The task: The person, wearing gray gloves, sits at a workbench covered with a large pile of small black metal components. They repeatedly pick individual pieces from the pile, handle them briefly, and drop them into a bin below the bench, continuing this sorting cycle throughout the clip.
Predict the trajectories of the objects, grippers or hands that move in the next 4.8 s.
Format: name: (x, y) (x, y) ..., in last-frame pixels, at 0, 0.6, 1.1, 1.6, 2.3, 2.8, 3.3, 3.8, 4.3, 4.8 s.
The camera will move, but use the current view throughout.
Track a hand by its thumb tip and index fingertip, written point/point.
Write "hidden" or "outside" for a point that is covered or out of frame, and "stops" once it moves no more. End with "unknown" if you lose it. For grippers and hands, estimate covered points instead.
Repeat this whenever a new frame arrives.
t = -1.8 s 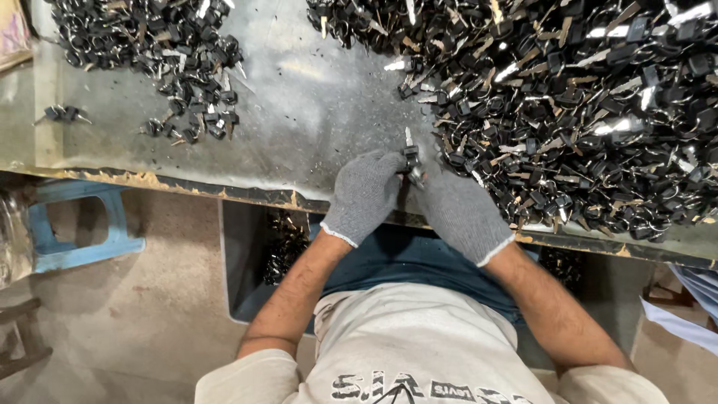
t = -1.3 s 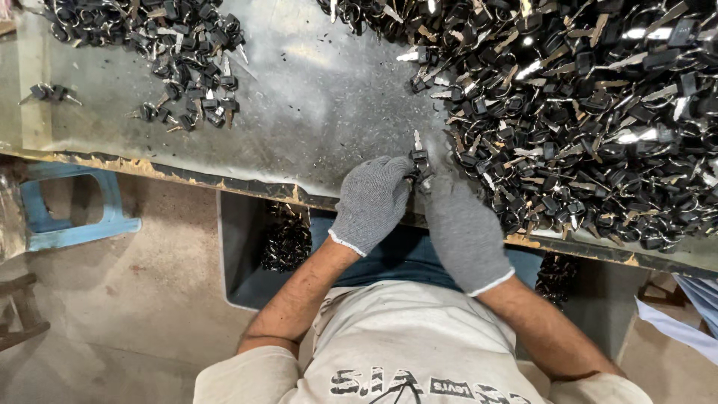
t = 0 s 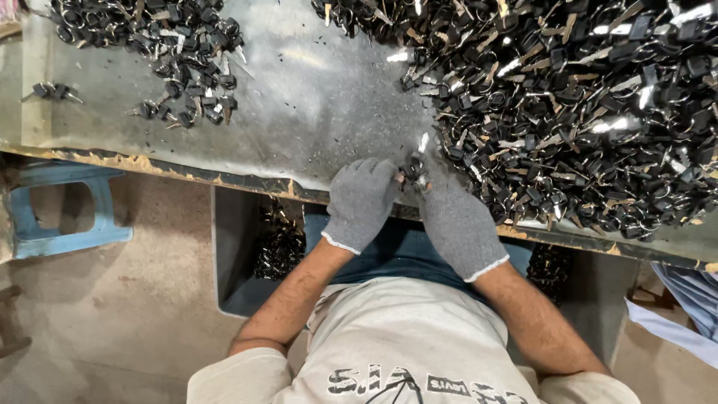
black-headed key bunch: (414, 167) (412, 169) (415, 158) (263, 99) (240, 92) stops
black-headed key bunch: (412, 56) (412, 56) (412, 56) (412, 56) (401, 91) (424, 155) (402, 158) (406, 160) (404, 164) (407, 159)
small metal hand tool: (421, 184) (400, 206) (419, 173) (412, 173) (412, 171) (418, 177) (412, 169) (408, 169) (396, 193) (412, 171)
left hand: (394, 179)/(390, 173) (397, 166)/(412, 145) (394, 176)/(394, 164) (385, 98)/(373, 80) (387, 100)/(393, 75) (416, 162)/(418, 143) (395, 171)/(399, 153) (393, 174)/(395, 160) (402, 154)/(426, 128) (392, 167)/(393, 158)
right hand: (418, 196)/(428, 155) (399, 220)/(411, 206) (418, 189)/(431, 172) (411, 185)/(424, 164) (414, 192)/(425, 167) (413, 191)/(423, 179) (416, 183)/(424, 167) (414, 178)/(425, 141) (400, 209)/(417, 195) (414, 180)/(421, 168)

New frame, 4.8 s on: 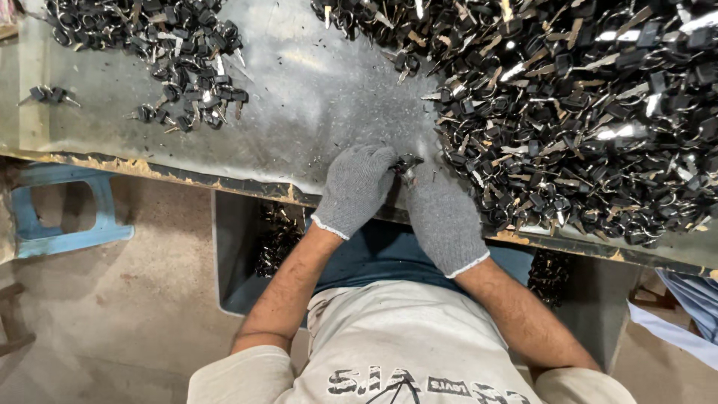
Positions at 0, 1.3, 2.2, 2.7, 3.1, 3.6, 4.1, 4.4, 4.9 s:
black-headed key bunch: (404, 164) (399, 156) (395, 170) (242, 109) stops
black-headed key bunch: (406, 64) (406, 64) (406, 64) (405, 60) (411, 167) (403, 161) (399, 161) stops
small metal hand tool: (409, 176) (406, 163) (407, 183) (400, 176) (426, 170) (407, 169) (404, 170) (410, 171) (404, 168)
left hand: (389, 172)/(390, 162) (388, 172)/(389, 151) (394, 189)/(391, 178) (391, 58)/(397, 30) (402, 174)/(407, 156) (388, 174)/(392, 162) stops
right hand: (412, 185)/(419, 173) (411, 179)/(416, 170) (414, 193)/(423, 185) (397, 194)/(413, 179) (421, 190)/(429, 183) (416, 181)/(425, 162) stops

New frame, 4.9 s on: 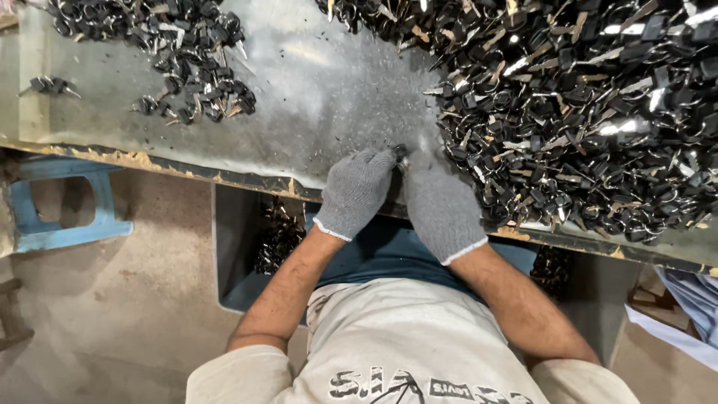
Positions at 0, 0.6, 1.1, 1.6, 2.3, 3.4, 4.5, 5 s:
black-headed key bunch: (398, 153) (400, 154) (394, 167) (410, 159) (417, 149) (406, 134) (408, 155) (238, 87)
small metal hand tool: (404, 164) (419, 152) (407, 180) (424, 180) (416, 165) (414, 165) (417, 161) (419, 180)
small heap of black keys: (166, 36) (166, 36) (166, 36) (166, 36) (166, 36) (166, 36) (166, 36) outside
left hand: (389, 168)/(391, 157) (386, 174)/(388, 146) (395, 188)/(390, 183) (399, 183)/(393, 180) (396, 165)/(399, 155) (392, 164)/(405, 141) (396, 172)/(392, 168) (257, 98)/(220, 74)
right hand: (415, 178)/(422, 155) (408, 175)/(415, 171) (413, 189)/(421, 180) (416, 190)/(428, 139) (419, 178)/(430, 166) (418, 169)/(427, 149) stops

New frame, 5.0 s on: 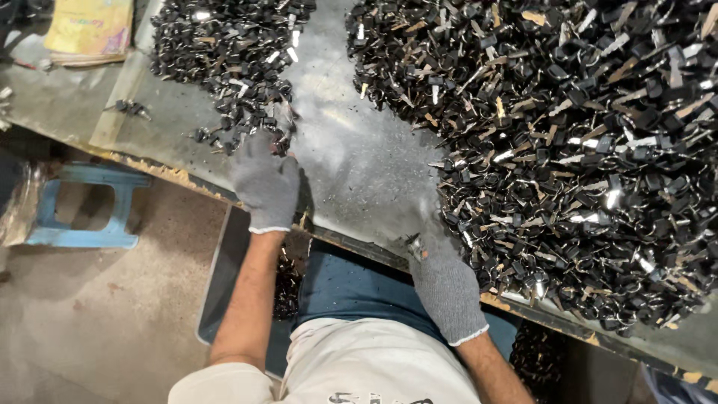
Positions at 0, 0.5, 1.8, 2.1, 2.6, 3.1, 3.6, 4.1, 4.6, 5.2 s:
small metal hand tool: (415, 246) (439, 244) (465, 290) (546, 310) (528, 317) (529, 312) (534, 291) (541, 294) (511, 301) (514, 319)
small heap of black keys: (236, 62) (210, 66) (221, 91) stops
left hand: (292, 155)/(268, 132) (258, 81)/(175, 45) (288, 152)/(268, 148) (343, 183)/(318, 161) (342, 192)/(322, 167) (341, 191)/(322, 170) (344, 186)/(323, 164) (345, 185)/(323, 164) (437, 176)/(458, 156) (433, 187)/(451, 165)
right hand: (411, 253)/(428, 219) (424, 246)/(439, 236) (451, 278)/(459, 281) (542, 289)/(549, 294) (528, 264)/(538, 266) (520, 268)/(534, 270) (522, 280)/(538, 288) (528, 278)/(542, 289) (497, 288)/(510, 296) (499, 299)/(507, 304)

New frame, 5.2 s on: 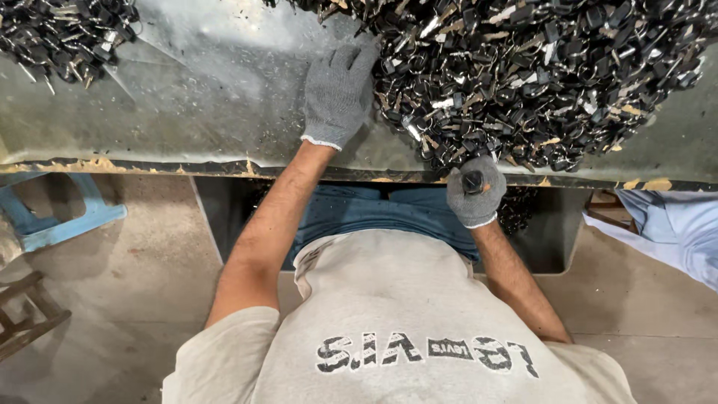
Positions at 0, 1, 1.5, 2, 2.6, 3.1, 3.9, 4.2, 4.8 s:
black-headed key bunch: hidden hidden hidden hidden hidden hidden hidden (399, 127) (361, 121)
small metal hand tool: (472, 182) (464, 176) (464, 172) (464, 172) (466, 170) (466, 169) (464, 166) (387, 176) (373, 139)
left hand: (364, 74)/(375, 42) (362, 72)/(373, 39) (365, 69)/(375, 34) (367, 67)/(376, 32) (366, 71)/(375, 34) (367, 71)/(375, 32) (366, 59)/(357, 29) (390, 134)/(394, 108) (354, 141)/(353, 126)
right hand: (456, 168)/(464, 170) (445, 166)/(458, 170) (447, 163)/(458, 167) (449, 162)/(461, 166) (449, 160)/(461, 163) (450, 161)/(462, 165) (449, 161)/(461, 164) (377, 177)/(386, 164) (371, 154)/(372, 129)

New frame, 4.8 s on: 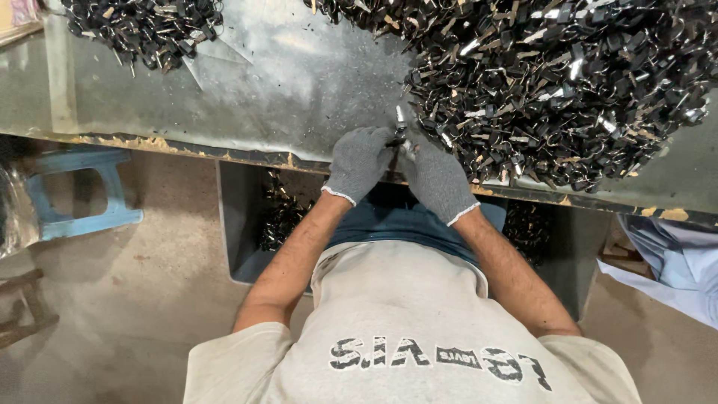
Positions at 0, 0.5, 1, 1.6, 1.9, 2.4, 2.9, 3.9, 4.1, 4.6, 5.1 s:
black-headed key bunch: (398, 130) (402, 131) (401, 137) (404, 143) (401, 144) (392, 145) (405, 134) (181, 69) stops
black-headed key bunch: hidden hidden hidden hidden hidden hidden hidden (410, 111) (398, 130) stops
small metal hand tool: (407, 148) (405, 156) (406, 152) (408, 156) (399, 159) (401, 164) (414, 149) (403, 149) (410, 141) (407, 132) (407, 141)
left hand: (389, 149)/(390, 136) (388, 150)/(391, 140) (385, 152)/(389, 133) (388, 156)/(385, 149) (389, 165)/(389, 158) (380, 152)/(377, 131) (383, 152)/(383, 129) (407, 119)/(406, 97) (396, 142)/(394, 122) (387, 143)/(390, 136) (387, 147)/(386, 127)
right hand: (404, 161)/(407, 139) (420, 168)/(420, 137) (412, 161)/(417, 137) (409, 171)/(412, 142) (402, 171)/(408, 169) (401, 179)/(409, 145) (414, 164)/(427, 154) (407, 166)/(415, 137) (414, 161)/(416, 141) (410, 153)/(414, 144) (406, 156)/(415, 151)

